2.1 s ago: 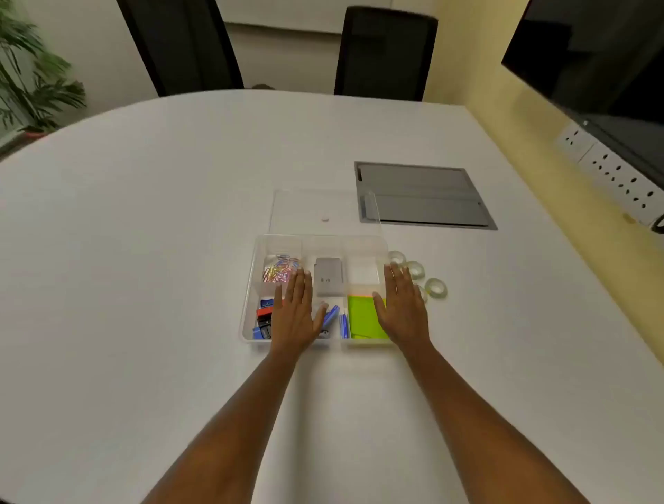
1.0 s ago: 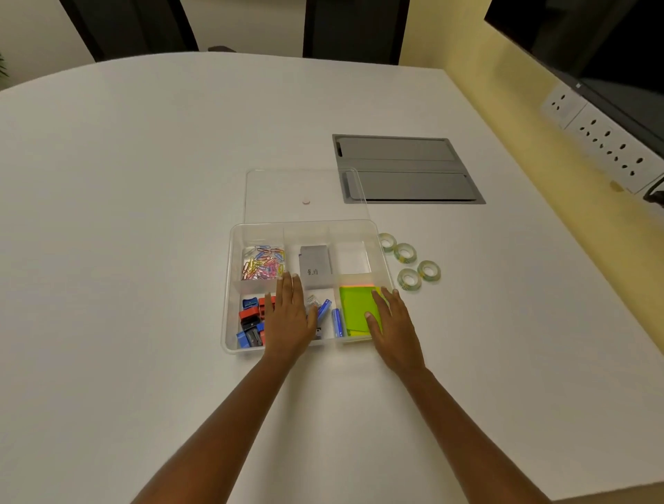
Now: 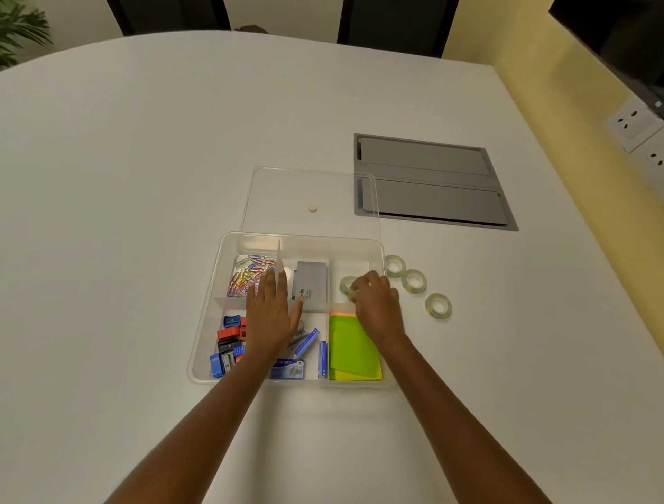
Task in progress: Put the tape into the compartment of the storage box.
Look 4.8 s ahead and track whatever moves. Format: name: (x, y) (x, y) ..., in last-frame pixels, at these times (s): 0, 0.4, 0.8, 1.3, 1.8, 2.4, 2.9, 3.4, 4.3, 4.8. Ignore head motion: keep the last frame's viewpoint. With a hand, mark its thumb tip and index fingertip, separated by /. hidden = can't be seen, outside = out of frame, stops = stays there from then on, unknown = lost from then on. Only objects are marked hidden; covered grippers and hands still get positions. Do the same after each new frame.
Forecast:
clear tape roll: (438, 306) (438, 306) (427, 303) (356, 267) (353, 269) (353, 269) (353, 269) (353, 269) (353, 269) hidden
clear tape roll: (414, 281) (414, 281) (414, 281) (414, 281) (410, 280) (357, 281) (352, 296) stops
clear tape roll: (393, 265) (393, 265) (393, 265) (393, 265) (393, 265) (393, 265) (393, 266) (395, 262) (351, 263) (352, 268)
right hand: (357, 290)/(357, 282) (395, 281)/(393, 276) (423, 309)/(433, 302) (364, 272)/(362, 261) (406, 291)/(412, 275) (357, 289)/(359, 280) (397, 268)/(387, 258) (399, 268)/(400, 266) (364, 279)/(361, 277) (356, 293)/(349, 281)

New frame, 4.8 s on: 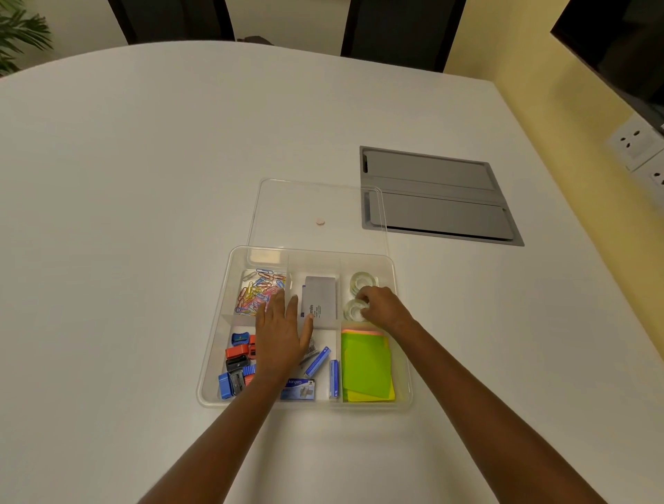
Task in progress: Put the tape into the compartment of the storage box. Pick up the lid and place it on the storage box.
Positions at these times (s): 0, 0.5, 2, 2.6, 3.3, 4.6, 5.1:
clear tape roll: (361, 309) (361, 306) (367, 281) (366, 281) (368, 269) stops
clear compartment storage box with stationery: (308, 326) (308, 326) (308, 326) (308, 326) (308, 326) (314, 310) (317, 312)
left hand: (310, 313)/(294, 293) (308, 314)/(294, 292) (308, 313)/(292, 294) (308, 312)/(292, 294) (307, 313)/(291, 293) (243, 309)/(232, 288) (236, 228)/(241, 235)
right hand: (367, 310)/(359, 297) (358, 312)/(365, 304) (367, 289)/(373, 284) (375, 286)/(370, 279) (356, 292)/(367, 244) (396, 317)/(400, 307) (398, 251)/(395, 253)

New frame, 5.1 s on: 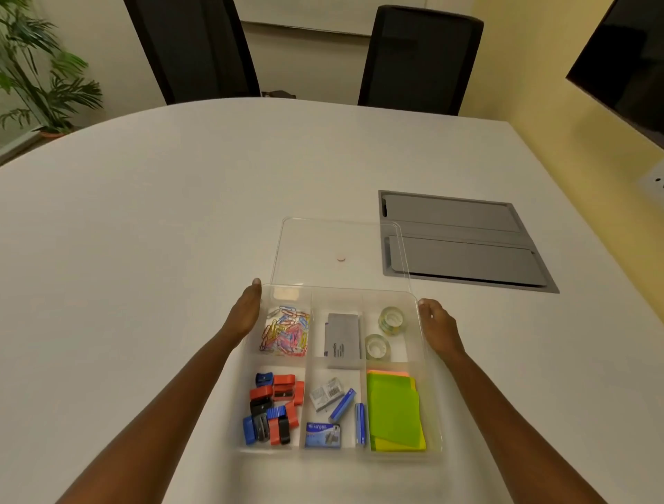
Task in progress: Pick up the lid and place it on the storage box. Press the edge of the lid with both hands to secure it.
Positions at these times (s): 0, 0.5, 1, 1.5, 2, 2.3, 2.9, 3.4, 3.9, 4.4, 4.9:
clear plastic lid with red dot: (341, 259) (343, 251) (349, 215) (349, 219) (355, 273) (357, 301) (329, 364) (333, 368) (332, 371) (330, 378) (328, 379)
left hand: (257, 281)/(262, 286) (269, 256)/(275, 261) (278, 213)/(268, 202) (232, 144)/(238, 151) (173, 169)/(177, 144) (231, 317)/(227, 297) (225, 403)/(224, 384) (227, 406)/(226, 386) (227, 421)/(225, 402) (242, 438)/(224, 399) (269, 498)/(238, 420)
right hand: (423, 302)/(419, 303) (416, 283)/(406, 278) (438, 219)/(426, 221) (479, 229)/(483, 209) (496, 314)/(494, 316) (489, 355)/(479, 353) (440, 405)/(430, 419) (440, 424)/(435, 421) (432, 451)/(427, 444) (438, 451)/(457, 426) outside/(415, 443)

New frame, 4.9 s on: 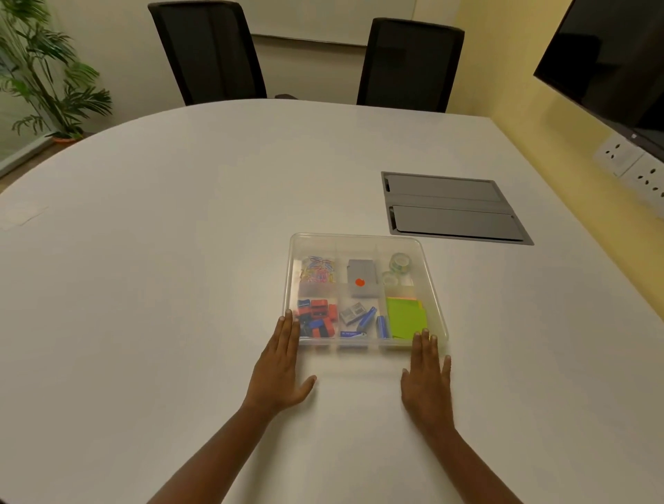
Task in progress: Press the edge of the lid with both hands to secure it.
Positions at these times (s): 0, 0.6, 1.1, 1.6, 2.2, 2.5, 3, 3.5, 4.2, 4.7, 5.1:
clear plastic lid with red dot: (360, 284) (359, 283) (360, 282) (360, 283) (361, 283) (360, 284) (360, 287) (360, 286) (360, 282) (368, 248) (366, 242)
clear compartment storage box with stationery: (361, 295) (361, 295) (361, 295) (361, 295) (361, 295) (361, 295) (361, 295) (361, 295) (361, 294) (367, 259) (366, 253)
left hand: (320, 373)/(293, 318) (288, 370)/(287, 336) (348, 372)/(346, 345) (391, 377)/(376, 342) (354, 259)/(333, 241) (346, 252)/(329, 236) (318, 252)/(300, 231) (312, 256)/(296, 235) (290, 296)/(295, 300) (302, 255)/(305, 259) (302, 252)/(304, 255)
right hand: (406, 375)/(425, 329) (298, 377)/(294, 327) (375, 380)/(383, 322) (416, 365)/(439, 321) (402, 261)/(417, 242) (397, 253)/(412, 236) (398, 255)/(414, 237) (407, 261)/(420, 245) (438, 310)/(434, 308) (437, 275)/(432, 276) (433, 267)/(429, 271)

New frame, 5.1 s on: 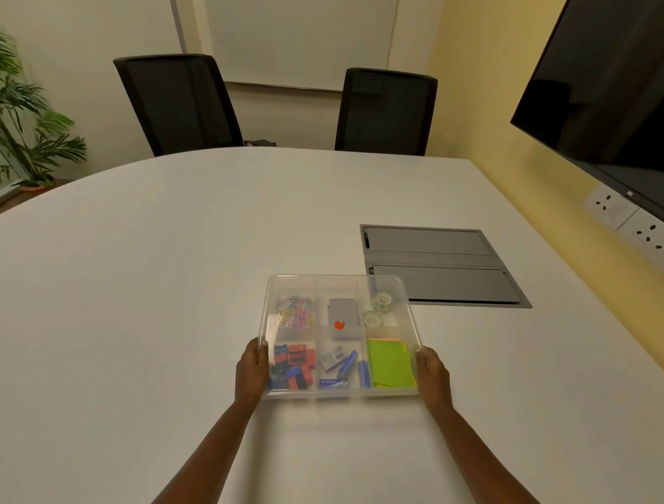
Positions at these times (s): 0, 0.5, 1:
left hand: (262, 343)/(266, 344) (330, 366)/(313, 334) (341, 410)/(322, 370)
right hand: (421, 353)/(418, 355) (361, 366)/(370, 337) (351, 410)/(363, 372)

